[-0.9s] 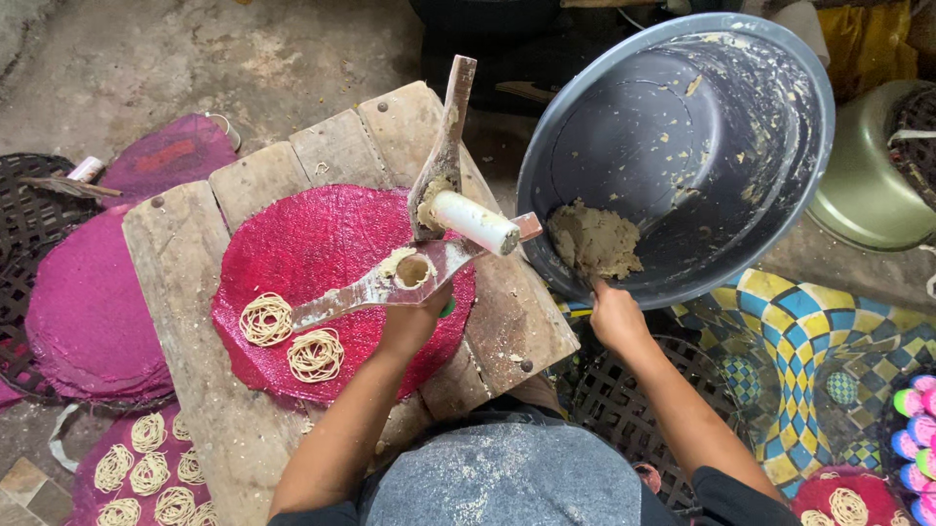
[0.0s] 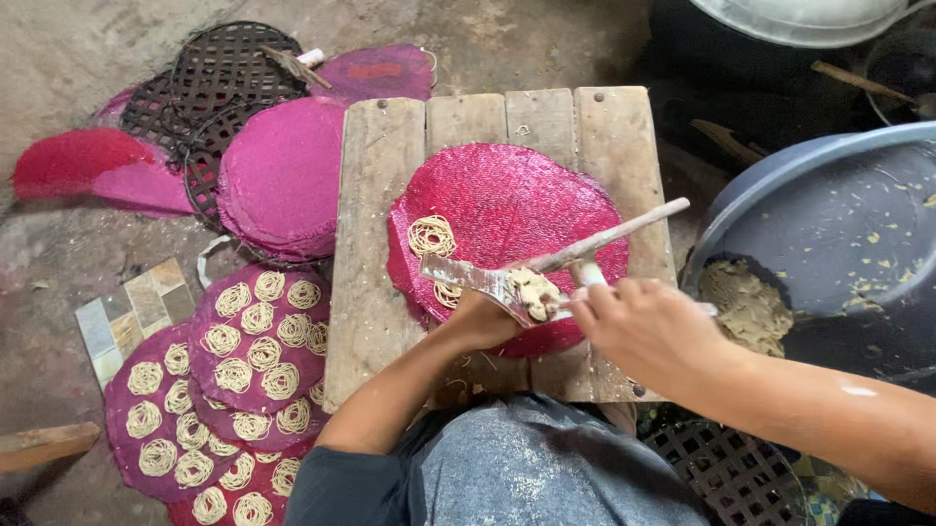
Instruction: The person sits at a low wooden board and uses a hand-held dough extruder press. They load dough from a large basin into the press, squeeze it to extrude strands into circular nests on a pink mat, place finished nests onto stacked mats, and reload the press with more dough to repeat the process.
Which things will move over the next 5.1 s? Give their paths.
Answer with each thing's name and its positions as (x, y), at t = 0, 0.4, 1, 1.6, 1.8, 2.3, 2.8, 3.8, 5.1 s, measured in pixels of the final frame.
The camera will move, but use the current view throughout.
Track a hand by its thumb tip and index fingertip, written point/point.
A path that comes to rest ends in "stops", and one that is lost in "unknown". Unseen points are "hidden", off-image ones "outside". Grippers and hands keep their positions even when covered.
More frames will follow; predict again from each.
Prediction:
wooden dough extruder press: (524, 286) (484, 225) (477, 213) (488, 256) (476, 257) (443, 218) (555, 271) (539, 300) (530, 260)
narrow dough spatula: (614, 307) (536, 255) (532, 265) (565, 266) (582, 255) (773, 240) (748, 257) (665, 313) (665, 313)
scoop of dough: (534, 291) (488, 226) (486, 224) (487, 263) (472, 264) (437, 221) (529, 269) hidden hidden
left hand: (538, 309)/(541, 280) (502, 229)/(466, 175) (490, 211)/(448, 161) (507, 274)/(490, 208) (494, 273)/(481, 210) (467, 247)/(462, 230) (553, 324)/(569, 309) (558, 331)/(565, 307) (397, 189)/(424, 195)
right hand: (619, 321)/(592, 284) (566, 293)/(555, 251) (559, 291)/(549, 268) (579, 282)/(554, 249) (621, 280)/(584, 235) (802, 323)/(809, 287) (748, 289)/(769, 217) (596, 305)/(582, 230) (584, 272)/(603, 299)

